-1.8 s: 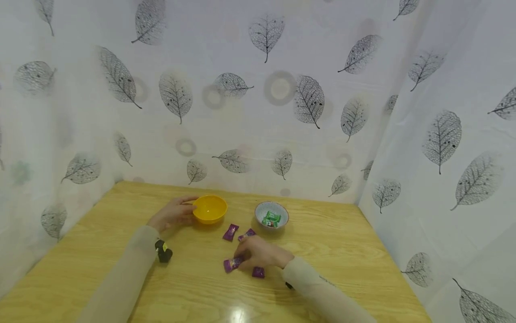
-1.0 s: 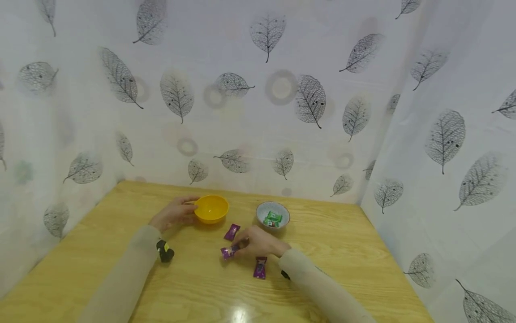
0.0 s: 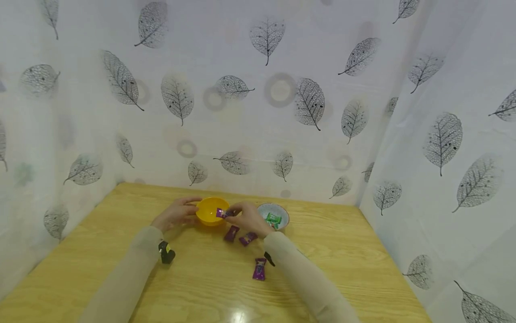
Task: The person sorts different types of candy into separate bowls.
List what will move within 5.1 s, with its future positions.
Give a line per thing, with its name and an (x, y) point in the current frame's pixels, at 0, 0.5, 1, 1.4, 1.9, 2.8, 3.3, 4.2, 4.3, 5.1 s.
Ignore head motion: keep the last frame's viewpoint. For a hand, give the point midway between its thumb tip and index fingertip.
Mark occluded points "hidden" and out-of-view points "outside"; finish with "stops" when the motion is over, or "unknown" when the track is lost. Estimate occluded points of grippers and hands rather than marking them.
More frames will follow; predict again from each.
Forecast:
purple wrapped candy: (223, 214) (218, 211) (211, 216) stops
purple wrapped candy: (260, 269) (260, 269) (260, 269) (260, 269) (260, 269) (260, 269) (261, 269) (258, 267) (256, 265) (240, 245)
right hand: (224, 217) (219, 214) (222, 209) (226, 211) (235, 223) (253, 255) (258, 269) (259, 268) (258, 266) (241, 245)

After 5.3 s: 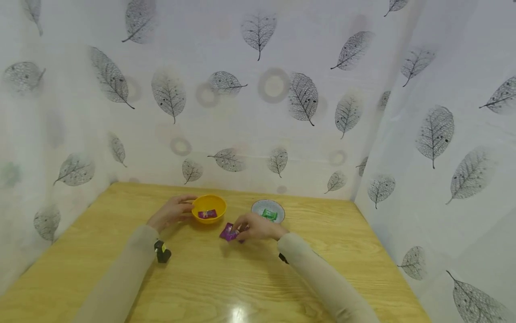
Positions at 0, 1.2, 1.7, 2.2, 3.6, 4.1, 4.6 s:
purple wrapped candy: (232, 236) (214, 206) (210, 213) stops
purple wrapped candy: (244, 235) (244, 235) (244, 235) (244, 235) (247, 245) stops
right hand: (233, 235) (216, 208) (219, 207) (228, 219) (248, 247) stops

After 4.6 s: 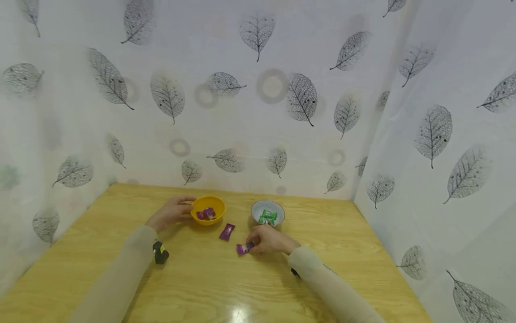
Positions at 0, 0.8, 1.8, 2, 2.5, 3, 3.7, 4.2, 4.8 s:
purple wrapped candy: (245, 248) (237, 241) (223, 213) (220, 210) (214, 203) (214, 211) stops
right hand: (248, 250) (239, 244) (224, 217) (222, 214) (216, 208) (218, 205) (225, 218) (226, 231) (226, 238)

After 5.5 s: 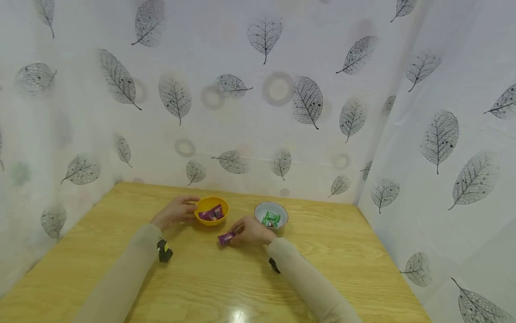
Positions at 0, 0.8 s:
purple wrapped candy: (227, 238) (219, 208)
right hand: (228, 238) (221, 211)

